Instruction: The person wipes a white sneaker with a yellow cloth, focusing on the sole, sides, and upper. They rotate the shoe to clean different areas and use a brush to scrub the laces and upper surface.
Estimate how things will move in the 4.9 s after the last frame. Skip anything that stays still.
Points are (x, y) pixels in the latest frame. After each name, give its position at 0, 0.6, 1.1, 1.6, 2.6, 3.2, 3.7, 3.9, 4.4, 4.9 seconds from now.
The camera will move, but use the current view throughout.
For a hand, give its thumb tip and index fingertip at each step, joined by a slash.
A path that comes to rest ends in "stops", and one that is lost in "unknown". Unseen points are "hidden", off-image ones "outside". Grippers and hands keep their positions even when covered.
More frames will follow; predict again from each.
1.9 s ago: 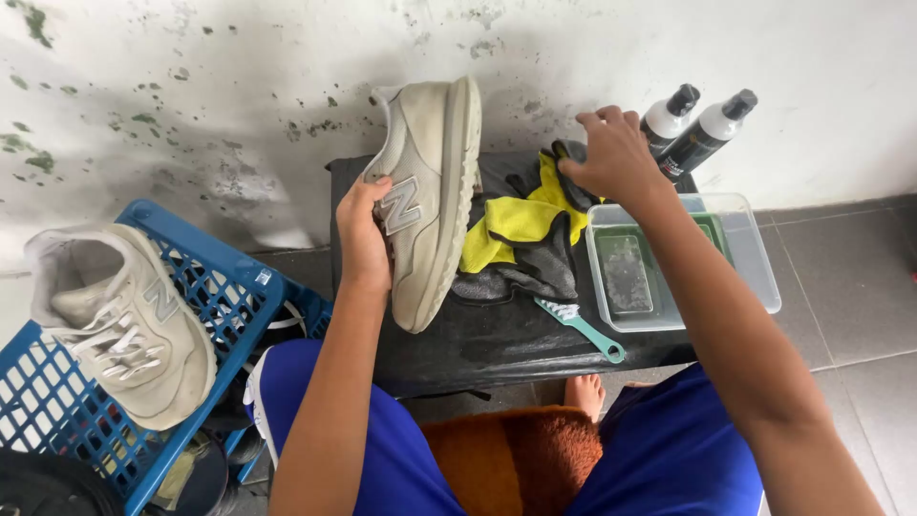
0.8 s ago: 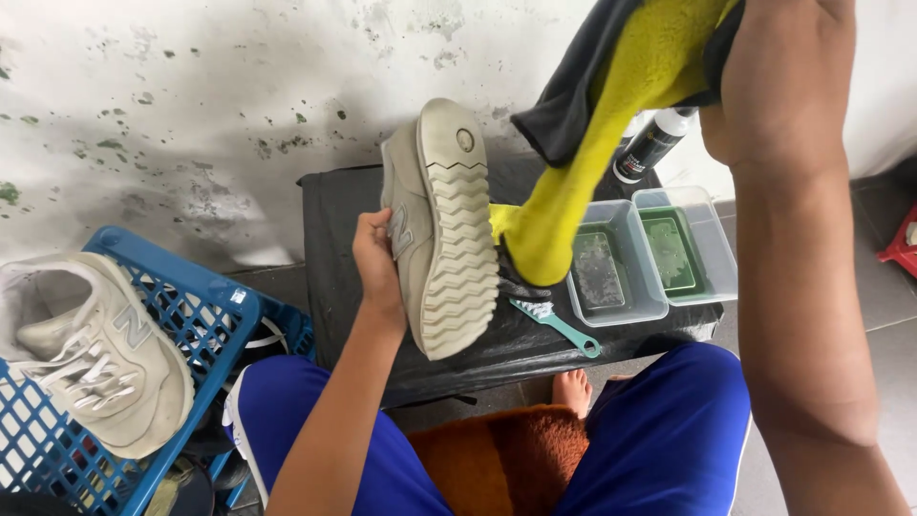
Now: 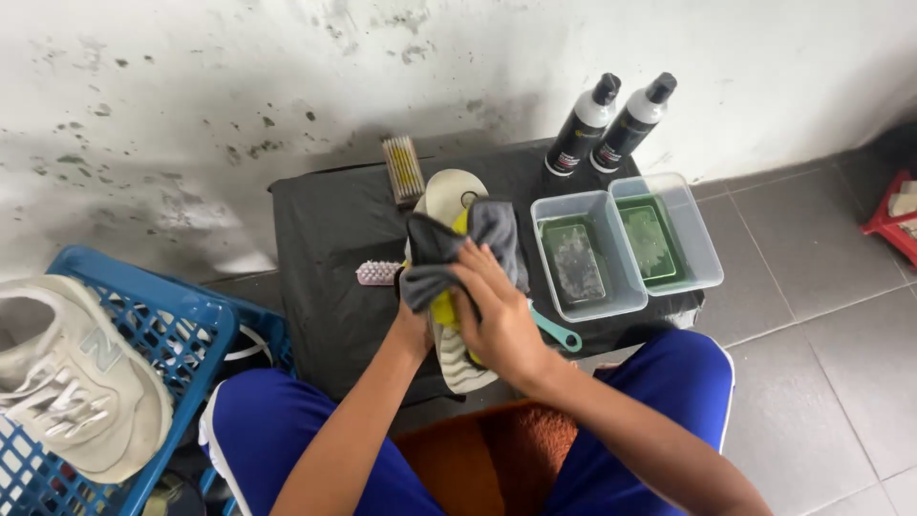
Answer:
white sneaker: (456, 280) (457, 280) (468, 297) (460, 278) (451, 278) (452, 296) (455, 277) (451, 277) (458, 291) (459, 282)
yellow and grey cloth: (456, 258) (436, 298) (440, 209) (466, 326) (507, 102) (457, 212) (481, 326) (472, 273) (461, 182) (473, 341)
left hand: (431, 264)/(457, 259) (459, 278)/(467, 246) (435, 246)/(480, 243) (431, 239)/(472, 230) (421, 233)/(471, 233) (432, 246)/(460, 238) (427, 237)/(465, 226) (429, 239)/(459, 228) (432, 239)/(457, 234) (428, 238)/(474, 232)
right hand: (464, 296)/(453, 268) (456, 266)/(446, 236) (449, 188)/(460, 164) (468, 350)/(488, 323) (526, 66)/(501, 70) (430, 240)/(465, 212) (461, 330)/(480, 345) (458, 264)/(470, 277) (447, 181)/(458, 185) (462, 333)/(471, 346)

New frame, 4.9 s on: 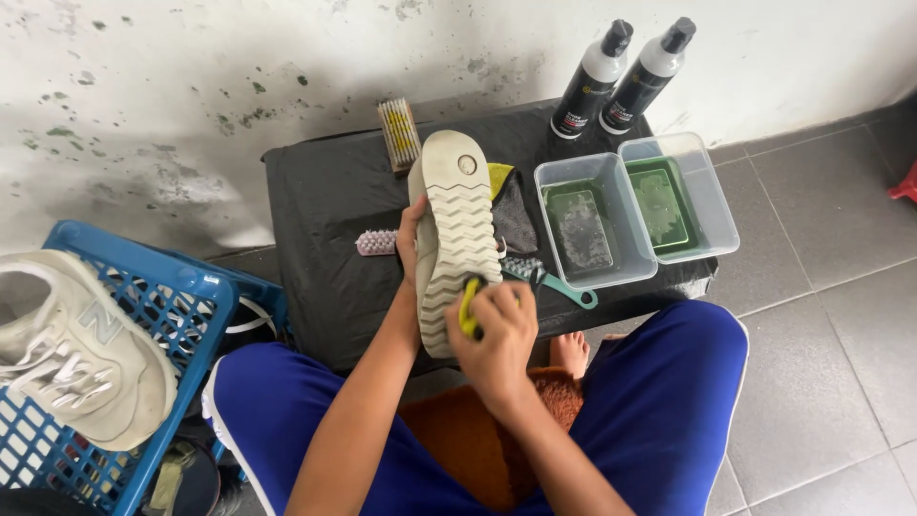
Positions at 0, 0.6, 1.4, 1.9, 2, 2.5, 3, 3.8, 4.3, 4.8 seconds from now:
white sneaker: (456, 244) (445, 238) (454, 239) (440, 255) (447, 248) (440, 255) (433, 262) (439, 260) (441, 247) (436, 255)
yellow and grey cloth: (471, 305) (440, 267) (448, 330) (448, 220) (447, 278) (451, 209) (422, 205) (417, 159) (427, 357) (434, 159)
left hand: (421, 197)/(471, 190) (411, 200)/(456, 192) (416, 198)/(454, 187) (411, 206)/(450, 193) (413, 209)/(451, 192) (413, 208)/(447, 192) (402, 215)/(444, 201) (411, 208)/(444, 200) (407, 204)/(464, 203) (411, 206)/(443, 186)
right hand: (460, 297)/(469, 310) (422, 265)/(435, 277) (430, 325)/(447, 340) (427, 209)/(449, 223) (428, 268)/(447, 285) (432, 194)/(450, 217) (405, 203)/(418, 203) (406, 159)/(419, 159) (408, 345)/(423, 363) (418, 144)/(436, 159)

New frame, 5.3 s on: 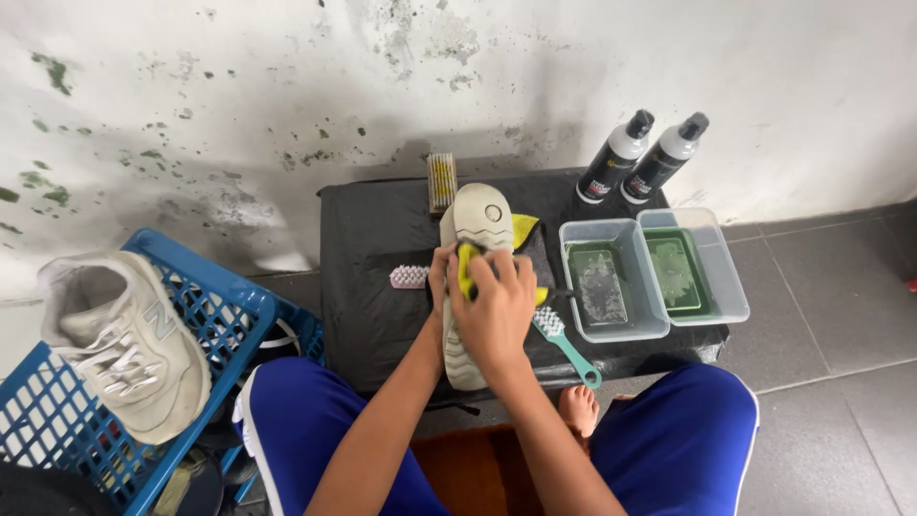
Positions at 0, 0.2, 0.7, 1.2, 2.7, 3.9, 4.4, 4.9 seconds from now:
yellow and grey cloth: (470, 269) (467, 346) (491, 222) (450, 198) (461, 205) (472, 175) (476, 269) (477, 369)
left hand: (447, 245)/(481, 228) (452, 245)/(497, 240) (457, 242)/(486, 237) (449, 246)/(483, 243) (445, 246)/(478, 234) (456, 241)/(486, 234) (447, 245)/(471, 254) (449, 243)/(497, 248)
right hand: (453, 263)/(469, 272) (455, 335)/(470, 353) (479, 210)/(492, 227) (436, 197)/(455, 199) (449, 201)/(462, 201) (452, 158)/(484, 164) (454, 251)/(477, 272) (455, 347)/(471, 367)

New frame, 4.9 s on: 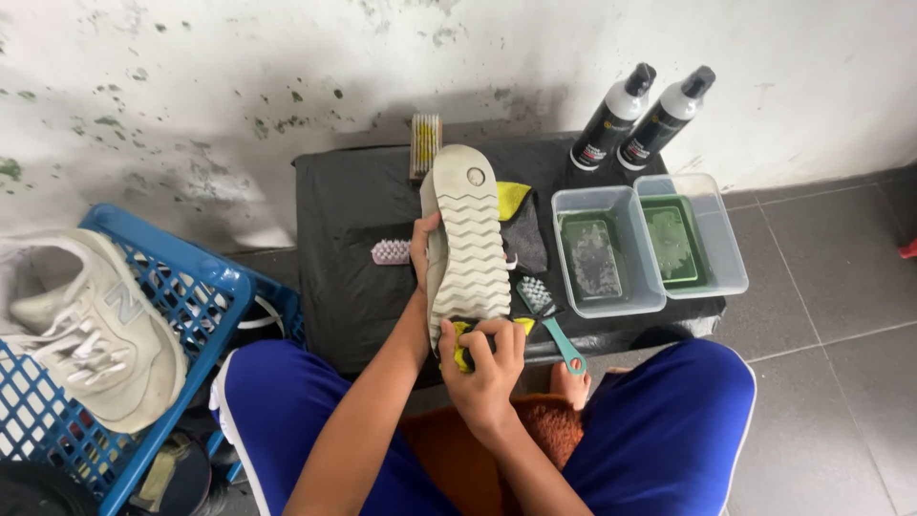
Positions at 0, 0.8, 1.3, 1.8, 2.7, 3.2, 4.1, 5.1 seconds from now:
white sneaker: (466, 251) (460, 263) (463, 251) (473, 249) (388, 212) (398, 218) (456, 256) (479, 306)
yellow and grey cloth: (467, 344) (465, 140) (464, 279) (572, 293) (596, 228) (605, 251) (578, 256) (522, 245)
teal scrub brush: (552, 324) (552, 324) (552, 324) (537, 355) (479, 371) (479, 371) (479, 371) hidden
left hand: (436, 212)/(487, 217) (439, 214)/(471, 209) (436, 216)/(474, 202) (446, 198)/(498, 202) (350, 165)/(402, 160) (359, 174)/(410, 159) (427, 203)/(490, 211) (478, 251)/(514, 257)
right hand: (444, 322)/(460, 342) (442, 117)/(464, 137) (436, 262)/(458, 262) (625, 246)/(575, 254) (643, 224)/(575, 199) (665, 217)/(583, 197) (665, 226)/(600, 195) (483, 287)/(518, 261)

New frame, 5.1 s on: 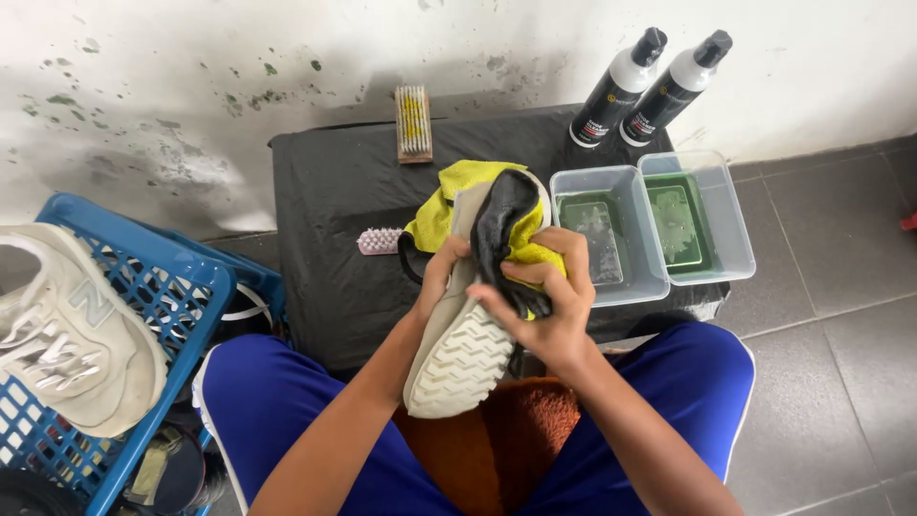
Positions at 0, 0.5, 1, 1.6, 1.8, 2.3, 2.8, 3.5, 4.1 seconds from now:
white sneaker: (470, 301) (480, 305) (485, 311) (483, 317) (488, 314) (485, 292) (494, 316) (490, 284) (495, 263)
yellow and grey cloth: (516, 241) (550, 235) (558, 267) (566, 267) (600, 241) (495, 366) (611, 234) (550, 271) (514, 322)
left hand: (469, 241)/(507, 247) (489, 253)/(522, 270) (493, 256)/(526, 266) (499, 263)/(528, 275) (507, 263)/(538, 282) (483, 244)/(527, 251) (514, 262)/(547, 278) (498, 236)/(534, 232) (486, 202)/(535, 210)
right hand: (473, 288)/(511, 259) (530, 247)/(544, 241) (547, 248)/(572, 236) (524, 246)/(550, 262) (569, 205)/(584, 222) (439, 384)/(462, 395) (569, 215)/(586, 229) (502, 268)/(524, 277) (463, 333)/(482, 345)

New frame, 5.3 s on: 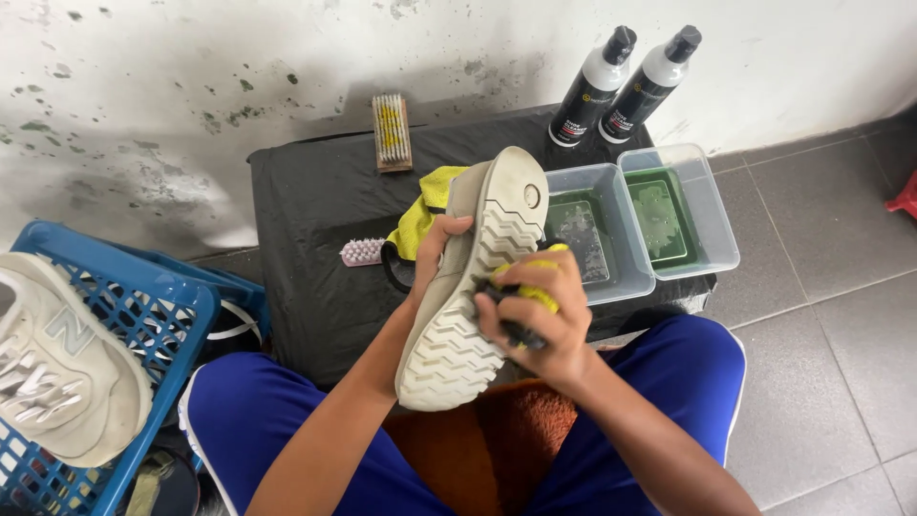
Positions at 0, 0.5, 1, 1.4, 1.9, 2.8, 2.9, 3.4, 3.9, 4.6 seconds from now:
white sneaker: (470, 280) (473, 297) (481, 331) (479, 322) (477, 315) (485, 294) (486, 290) (485, 339) (477, 291) (445, 298)
yellow and grey cloth: (526, 301) (539, 307) (550, 285) (530, 307) (536, 293) (464, 406) (472, 386) (605, 258) (476, 383) (518, 315)
left hand: (461, 218)/(515, 220) (472, 236)/(534, 249) (498, 266)/(526, 284) (494, 251)/(537, 266) (487, 248)/(527, 262) (486, 245)/(527, 257) (484, 241)/(533, 252) (507, 281)/(531, 299) (476, 233)/(528, 245) (446, 233)/(507, 247)
right hand: (480, 293)/(501, 307) (486, 308)/(510, 311) (501, 293)/(528, 290) (494, 313)/(511, 304) (483, 311)/(491, 295) (428, 439)/(419, 427) (441, 416)/(432, 410) (577, 239)/(587, 224) (441, 409)/(441, 402) (473, 326)/(478, 307)

